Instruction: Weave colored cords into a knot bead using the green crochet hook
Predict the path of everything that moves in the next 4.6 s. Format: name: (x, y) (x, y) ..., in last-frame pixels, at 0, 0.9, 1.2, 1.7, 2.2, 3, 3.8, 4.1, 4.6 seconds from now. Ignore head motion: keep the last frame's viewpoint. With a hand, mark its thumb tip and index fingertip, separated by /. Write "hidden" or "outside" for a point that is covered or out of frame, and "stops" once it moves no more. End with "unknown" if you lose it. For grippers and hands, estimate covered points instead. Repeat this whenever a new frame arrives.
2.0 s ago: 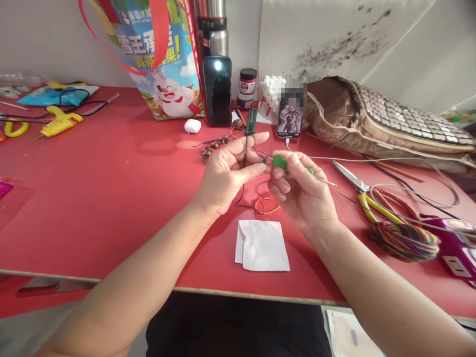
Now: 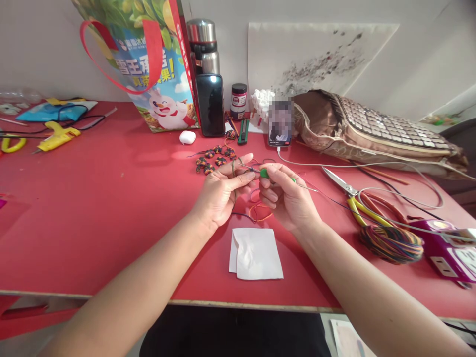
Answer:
green crochet hook: (277, 177) (283, 178) (296, 177) (289, 185) (270, 196) (264, 198) (296, 176) stops
left hand: (258, 174)/(253, 153) (261, 178)/(259, 151) (261, 182)/(266, 151) (254, 176)/(255, 144) (253, 173)/(250, 145) (250, 175)/(255, 147) (255, 180)/(262, 154) (257, 182)/(265, 153) (260, 183)/(267, 154)
right hand: (266, 166)/(265, 171) (273, 170)/(274, 176) (280, 172)/(281, 175) (271, 176)/(269, 181) (255, 189)/(247, 181) (254, 189)/(247, 183) (275, 172)/(278, 175) (279, 172)/(283, 175) (280, 172)/(282, 175)

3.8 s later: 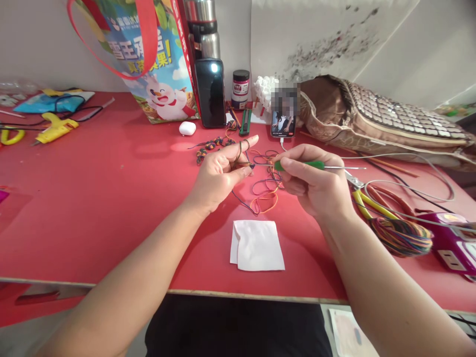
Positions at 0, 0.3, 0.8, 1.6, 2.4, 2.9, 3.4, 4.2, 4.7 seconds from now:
green crochet hook: (300, 166) (301, 164) (297, 165) (284, 166) (284, 167) (283, 166) (282, 166) (283, 167) (276, 179)
left hand: (256, 171)/(264, 143) (258, 173)/(267, 142) (262, 173)/(269, 142) (251, 147)/(258, 136) (263, 161)/(258, 132) (255, 158)/(252, 133) (252, 161)/(252, 143) (253, 160)/(240, 140) (257, 161)/(242, 132)
right hand: (277, 162)/(280, 165) (282, 161)/(285, 165) (283, 162)/(284, 165) (272, 157)/(271, 160) (270, 159)/(270, 163) (270, 159)/(270, 163) (268, 159)/(269, 160) (269, 157)/(268, 159) (258, 168)/(257, 167)

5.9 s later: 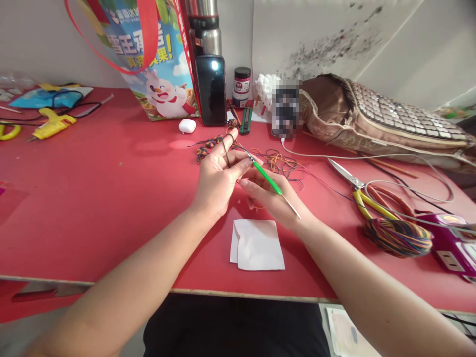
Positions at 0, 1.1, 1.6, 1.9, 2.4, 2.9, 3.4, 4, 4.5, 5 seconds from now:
green crochet hook: (268, 178) (266, 183) (273, 178) (276, 175) (286, 167) (290, 164) (292, 164) (296, 164) (288, 162) (289, 163)
multicolored cord with knot bead: (251, 161) (250, 160) (252, 161) (252, 160) (248, 157) (246, 155) (243, 155) (242, 160) (251, 158) (255, 162)
left hand: (253, 157)/(239, 126) (253, 157)/(236, 128) (256, 160)/(239, 131) (256, 157)/(243, 127) (252, 156)/(242, 127) (250, 153)/(240, 125) (245, 153)/(241, 126) (245, 161)/(249, 139) (254, 160)/(254, 136) (259, 165)/(260, 135)
right hand: (238, 179)/(242, 182) (254, 178)/(250, 162) (261, 172)/(255, 164) (263, 169)/(258, 161) (274, 158)/(266, 157) (277, 155)/(269, 155) (279, 155)/(271, 156) (283, 155)/(279, 158) (282, 153)/(274, 153) (282, 151)/(274, 156)

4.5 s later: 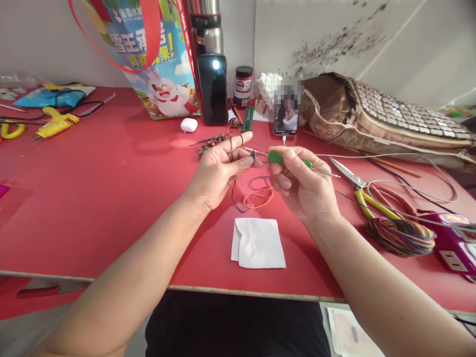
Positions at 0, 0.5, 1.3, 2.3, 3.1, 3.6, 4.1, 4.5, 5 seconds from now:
green crochet hook: (290, 161) (291, 162) (299, 166) (281, 174) (283, 173) (292, 166) (300, 163) (301, 165) (301, 167)
multicolored cord with knot bead: (253, 157) (257, 160) (256, 175) (251, 160) (250, 161) (252, 170) (255, 174) (257, 179) (259, 178)
left hand: (255, 158)/(255, 135) (261, 164)/(262, 134) (258, 175)/(271, 149) (259, 160)/(249, 139) (254, 159)/(251, 130) (254, 169)/(258, 166) (261, 177)/(266, 170) (260, 181)/(270, 162) (264, 181)/(275, 157)
right hand: (283, 151)/(276, 151) (284, 149)/(276, 155) (282, 157)/(282, 165) (265, 169)/(256, 165) (270, 165)/(263, 167) (276, 160)/(276, 169) (281, 162)/(284, 165) (282, 164)/(285, 166) (286, 160)/(283, 166)

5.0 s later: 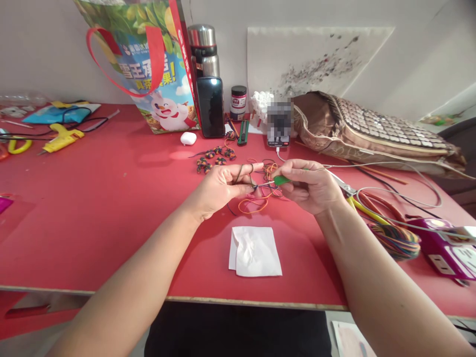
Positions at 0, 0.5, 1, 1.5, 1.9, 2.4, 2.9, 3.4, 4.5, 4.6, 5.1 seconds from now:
green crochet hook: (292, 178) (279, 172) (277, 174) (276, 174) (276, 173) (261, 183) (273, 179) (280, 175) (288, 169) (288, 168) (283, 171)
multicolored cord with knot bead: (254, 187) (250, 167) (245, 171) (246, 168) (245, 167) (243, 169) (242, 166) (240, 165) (245, 166) (245, 165) (253, 167)
left hand: (259, 190)/(269, 168) (251, 169)/(250, 144) (248, 171)/(251, 148) (249, 161)/(247, 140) (247, 163)/(242, 134) (242, 165)/(234, 138) (245, 159)/(236, 129) (244, 160)/(241, 133) (253, 163)/(253, 143) (251, 161)/(250, 140) (257, 169)/(253, 144)
right hand: (278, 172)/(276, 176) (273, 160)/(268, 165) (268, 162)/(264, 168) (269, 163)/(264, 168) (270, 161)/(264, 167) (250, 175)/(246, 169) (266, 170)/(258, 166) (272, 167)/(265, 163) (285, 156)/(273, 162) (282, 153)/(270, 161) (280, 156)/(269, 163)

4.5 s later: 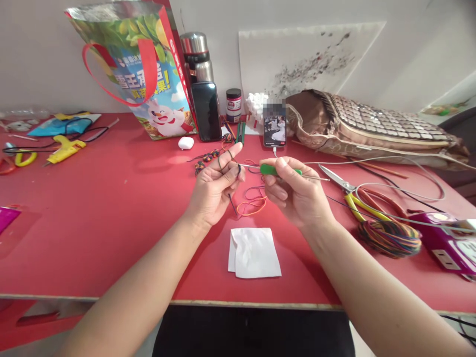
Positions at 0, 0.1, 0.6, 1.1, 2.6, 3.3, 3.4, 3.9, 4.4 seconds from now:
green crochet hook: (281, 172) (280, 170) (277, 173) (279, 176) (274, 179) (274, 179) (274, 179) (276, 179) (278, 178)
multicolored cord with knot bead: (239, 170) (240, 168) (248, 170) (249, 172) (248, 175) stops
left hand: (247, 167)/(246, 147) (245, 165)/(243, 144) (252, 172)/(247, 147) (245, 161)/(251, 155) (250, 173)/(245, 155) (252, 174)/(248, 156) (253, 173)/(250, 158) (254, 176)/(246, 158) (252, 174)/(245, 156)
right hand: (276, 159)/(266, 165) (274, 156)/(264, 163) (273, 159)/(263, 165) (275, 162)/(265, 167) (267, 169)/(261, 171) (271, 165)/(262, 170) stops

